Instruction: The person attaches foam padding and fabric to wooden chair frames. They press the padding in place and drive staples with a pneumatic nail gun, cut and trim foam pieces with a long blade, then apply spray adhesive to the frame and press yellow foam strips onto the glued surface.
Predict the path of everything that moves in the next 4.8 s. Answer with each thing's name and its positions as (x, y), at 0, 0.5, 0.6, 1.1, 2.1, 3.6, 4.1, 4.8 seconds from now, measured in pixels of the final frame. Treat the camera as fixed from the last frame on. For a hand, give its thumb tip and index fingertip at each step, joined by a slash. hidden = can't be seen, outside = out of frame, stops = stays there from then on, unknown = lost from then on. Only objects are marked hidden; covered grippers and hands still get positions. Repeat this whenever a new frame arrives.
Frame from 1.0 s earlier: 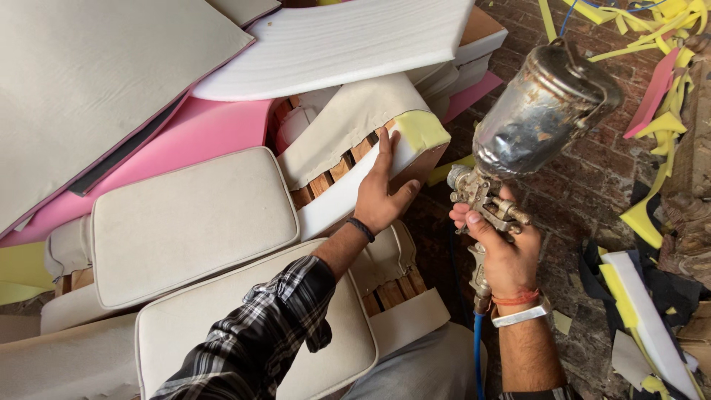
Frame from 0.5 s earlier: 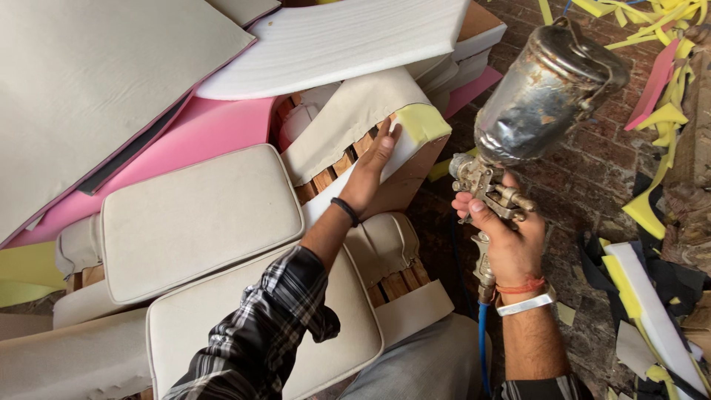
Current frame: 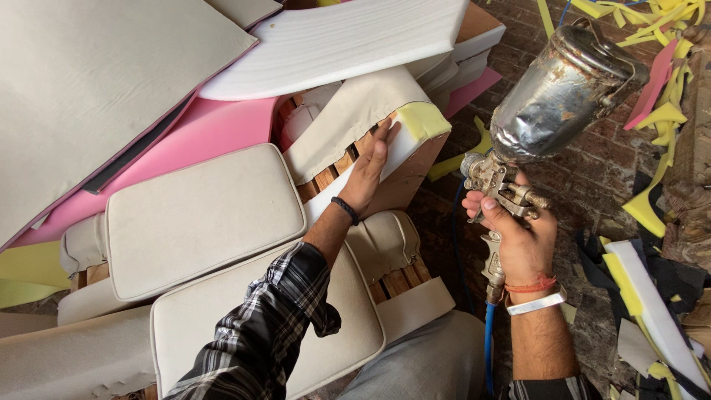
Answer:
metal spray gun with cup: (528, 129) (521, 134) (513, 135) (499, 137) (515, 137) (500, 144) stops
left hand: (380, 143)/(387, 120) (426, 171)/(396, 129) (426, 170)/(392, 124) (423, 160)/(402, 117) (407, 171)/(419, 127) (422, 194)/(418, 129) (408, 157)/(399, 107) (374, 132)/(378, 124)
right hand: (486, 198)/(490, 174) (483, 197)/(488, 175) (477, 197)/(481, 174) (466, 199)/(467, 181) (478, 199)/(484, 172) (470, 202)/(474, 179) stops

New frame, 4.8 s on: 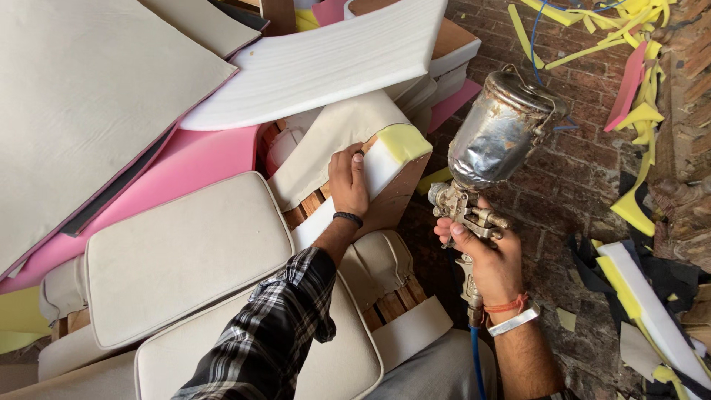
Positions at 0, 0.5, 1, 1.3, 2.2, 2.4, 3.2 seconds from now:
left hand: (355, 155)/(360, 146) (369, 175)/(364, 150) (362, 169)/(363, 157) (358, 173)/(359, 156) (350, 155)/(355, 159) (354, 155)/(357, 160) (408, 186)/(378, 135)

